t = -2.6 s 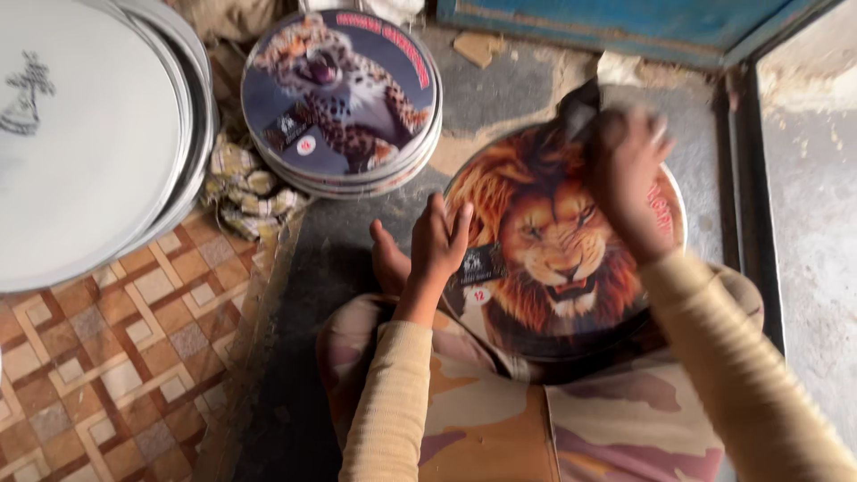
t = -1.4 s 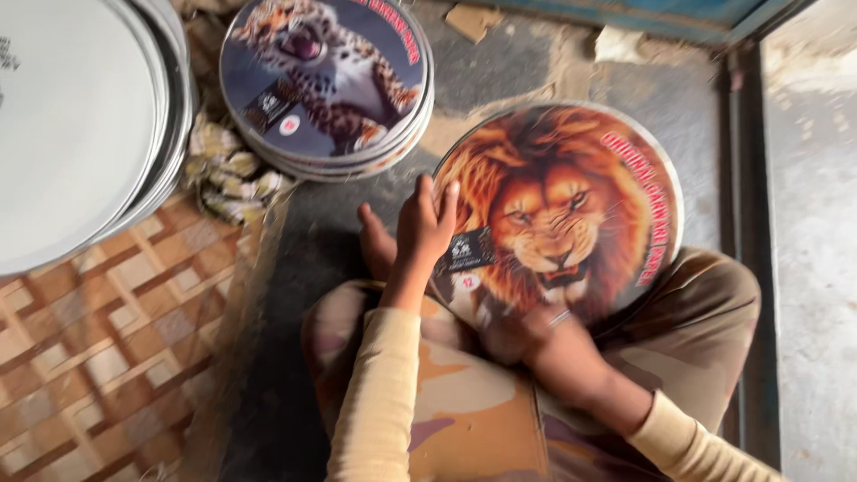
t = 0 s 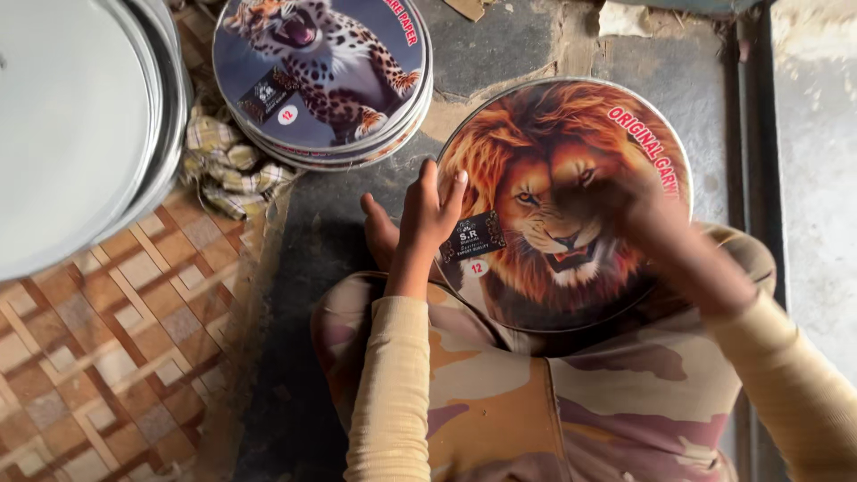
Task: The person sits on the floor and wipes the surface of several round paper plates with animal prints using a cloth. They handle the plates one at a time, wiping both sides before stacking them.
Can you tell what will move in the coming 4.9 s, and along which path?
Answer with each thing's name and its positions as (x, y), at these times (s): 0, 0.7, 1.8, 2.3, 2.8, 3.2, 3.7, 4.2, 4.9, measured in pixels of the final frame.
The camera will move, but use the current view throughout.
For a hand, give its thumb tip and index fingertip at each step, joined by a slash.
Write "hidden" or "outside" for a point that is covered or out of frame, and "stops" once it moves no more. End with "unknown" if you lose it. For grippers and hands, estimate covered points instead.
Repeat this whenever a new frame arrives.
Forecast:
lion print plate: (562, 205) (555, 194) (560, 190) (514, 280) (435, 316) (442, 323) (445, 333) (392, 322) (350, 117)
grey wiping cloth: (583, 204) (538, 95) (603, 115) (600, 239) (466, 183) (330, 356) (531, 296) (498, 390) (625, 240)
left hand: (463, 169)/(439, 178) (434, 155)/(430, 175) (435, 164)/(429, 181) (389, 180)/(390, 189) (388, 184)/(395, 193) (386, 191)/(397, 197) (366, 205)/(385, 206) (315, 206)/(349, 196) (288, 195)/(309, 193)
right hand: (611, 218)/(589, 206) (547, 131)/(538, 101) (625, 138)/(618, 124) (548, 257)/(543, 237) (478, 219)/(471, 206) (371, 361)/(364, 354) (541, 335)/(540, 291) (533, 406)/(524, 387) (623, 237)/(621, 218)

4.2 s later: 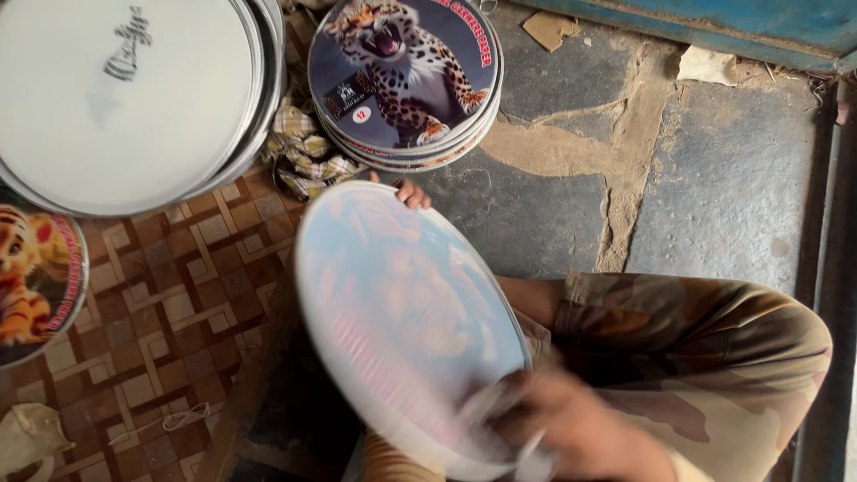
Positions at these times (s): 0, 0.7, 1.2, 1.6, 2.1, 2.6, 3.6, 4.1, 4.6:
lion print plate: (412, 328) (410, 133) (401, 99) (390, 81) (416, 101) stops
grey wiping cloth: (498, 412) (655, 294) (628, 299) (604, 297) (611, 292) (634, 269) hidden hidden (615, 291)
tiger cub print plate: (29, 281) (29, 281) (29, 281) (29, 281) (29, 281) (29, 281) outside outside (39, 402)
left hand: (364, 207)/(395, 204) (342, 193)/(360, 194) (353, 155)/(359, 165) (383, 154)/(371, 159) (344, 141)/(297, 131) (136, 320)/(63, 316) (46, 301)/outside outside (111, 333)/(91, 343)
right hand: (529, 436)/(523, 416) (653, 290)/(654, 272) (629, 293)/(631, 277) (604, 286)/(607, 273) (612, 284)/(619, 265) (605, 270)/(612, 262) (513, 207)/(518, 216) (527, 186)/(518, 198) (543, 247)/(550, 242)

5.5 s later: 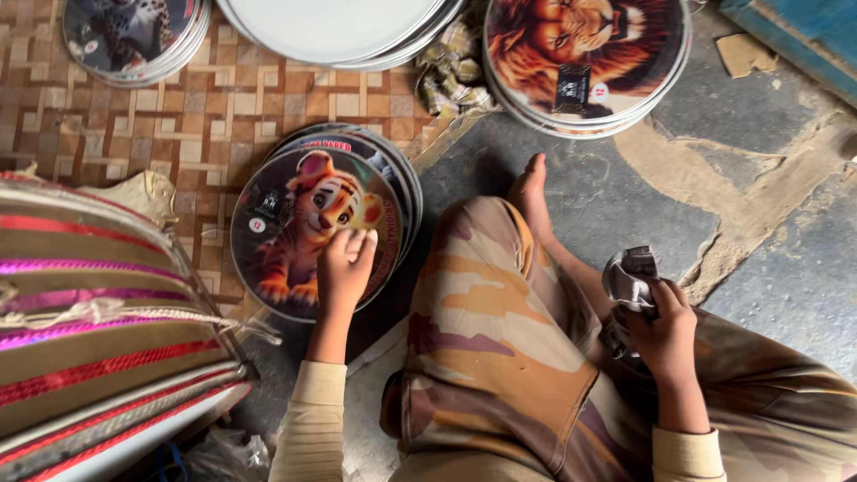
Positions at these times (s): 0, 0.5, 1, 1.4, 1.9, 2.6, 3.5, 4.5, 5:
grey wiping cloth: (629, 288) (623, 294) (620, 292) (619, 293) (620, 291) (613, 295) (700, 321) (616, 273) (685, 224)
tiger cub print plate: (317, 234) (317, 234) (317, 234) (325, 227) (321, 240) (333, 247) (563, 81) (687, 246) (687, 247)
left hand: (378, 236)/(373, 236) (376, 253)/(380, 242) (376, 266)/(379, 273) (374, 207)/(405, 183) (364, 231)/(400, 190) (293, 223)/(241, 234) (409, 29)/(393, 51) (604, 153)/(585, 170) (598, 146)/(581, 178)
right hand: (632, 306)/(640, 279) (627, 312)/(630, 281) (631, 313)/(625, 277) (627, 318)/(629, 281) (629, 317)/(624, 281) (621, 322)/(622, 283) (692, 339)/(711, 308) (599, 312)/(630, 265) (610, 202)/(642, 153)

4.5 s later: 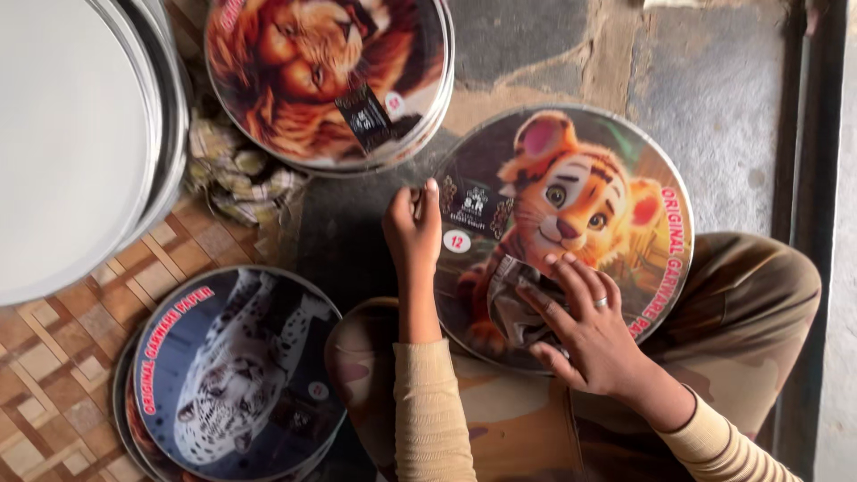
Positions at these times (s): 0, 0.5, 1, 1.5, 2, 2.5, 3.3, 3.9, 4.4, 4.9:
grey wiping cloth: (522, 301) (547, 196) (521, 227) (517, 199) (603, 117) (606, 305) (571, 295) (630, 287) (631, 132) (594, 137)
tiger cub print plate: (562, 238) (562, 235) (573, 224) (569, 215) (568, 211) (569, 225) (581, 210) (578, 212) (573, 216) (582, 226)
left hand: (433, 183)/(430, 204) (423, 184)/(433, 207) (427, 192)/(433, 174) (428, 190)/(427, 168) (473, 191)/(416, 155) (461, 186)/(436, 175) (467, 183)/(439, 170) (461, 182)/(437, 169) (463, 188)/(434, 169) (457, 199)/(445, 175)
right hand: (534, 350)/(528, 287) (473, 215)/(466, 155) (460, 277)/(439, 245) (449, 245)/(432, 218) (591, 143)/(581, 97) (556, 346)/(529, 304) (511, 364)/(481, 310) (583, 346)/(567, 286) (563, 178)/(578, 116) (545, 169)/(549, 117)

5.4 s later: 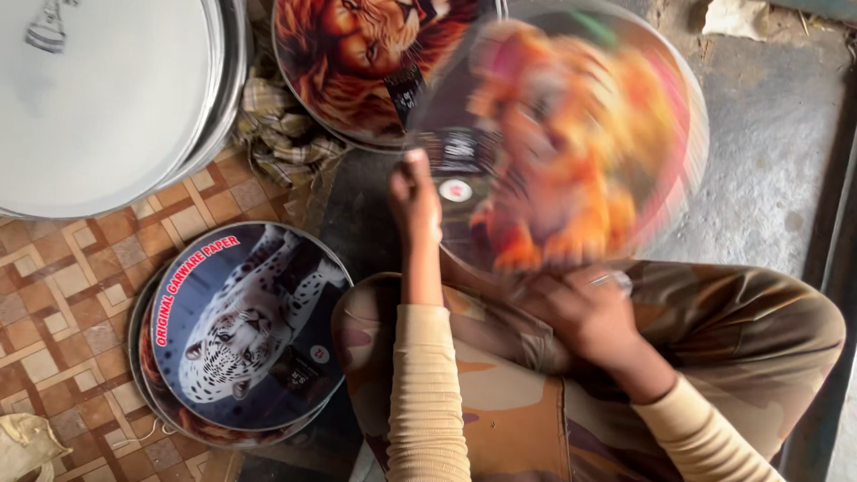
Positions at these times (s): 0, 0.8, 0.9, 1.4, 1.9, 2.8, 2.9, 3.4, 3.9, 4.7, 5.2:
grey wiping cloth: (589, 284) (573, 241) (575, 243) (586, 250) (578, 253) (637, 235) (681, 226) (620, 223) (789, 222) (631, 236) (633, 207)
tiger cub print plate: (556, 145) (393, 41) (426, 86) stops
white leopard print plate: (254, 328) (254, 328) (254, 328) (254, 328) (259, 331) (281, 393) (375, 451) (524, 341) (590, 249) (604, 219) (599, 221)
left hand: (417, 149)/(422, 160) (435, 117)/(432, 127) (446, 126)/(429, 133) (341, 399)/(311, 394) (325, 354)/(313, 330) (270, 401)/(261, 389) (350, 439)/(350, 436) (355, 340)/(343, 309) (436, 179)/(436, 214) (451, 166)/(458, 185) (454, 168)/(460, 194)
right hand: (548, 304)/(536, 279) (575, 248)/(572, 229) (578, 249)/(575, 228) (595, 256)/(591, 237) (587, 259)/(582, 241) (644, 228)/(630, 214) (701, 203)/(678, 207) (613, 238)/(611, 215) (821, 231)/(836, 207) (652, 247)/(637, 220) (624, 241)/(619, 201)

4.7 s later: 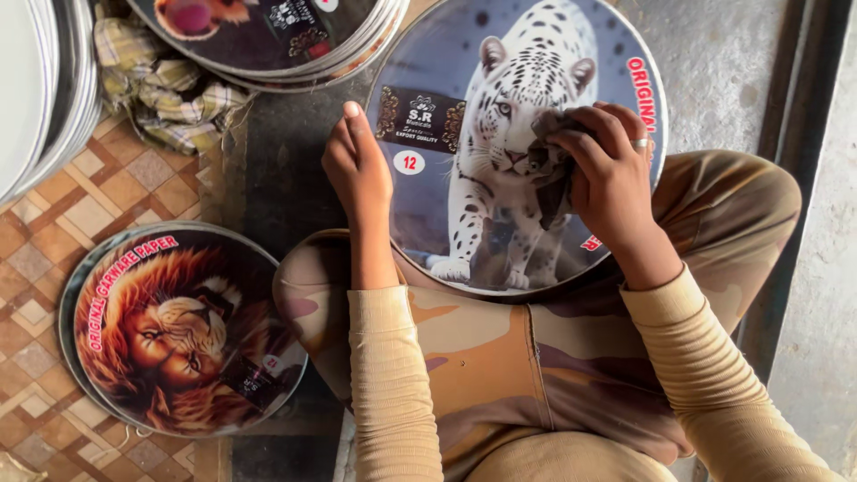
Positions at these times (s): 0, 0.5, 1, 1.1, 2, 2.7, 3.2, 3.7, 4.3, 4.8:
grey wiping cloth: (556, 154) (555, 121) (609, 107) (597, 123) (415, 267) (417, 164) (426, 156) (441, 261) (452, 270) (568, 206)
white leopard print plate: (517, 141) (512, 144) (510, 138) (510, 142) (524, 149) (530, 142) (537, 146) (533, 151) (543, 149) (552, 135)
left hand: (351, 106)/(370, 126) (355, 107)/(375, 136) (365, 110)/(376, 151) (369, 111)/(381, 146) (387, 125)/(391, 161) (398, 152)/(401, 164) (383, 129)/(397, 169) (403, 118)/(397, 153) (400, 113)/(399, 145) (395, 113)/(397, 151)
right hand: (578, 162)/(559, 135) (552, 160)/(540, 116) (598, 109)/(616, 99) (568, 134)/(584, 125) (433, 279)/(411, 268) (418, 188)/(407, 166) (445, 191)/(437, 172) (462, 257)/(438, 241) (476, 275)/(452, 260) (588, 233)/(591, 210)

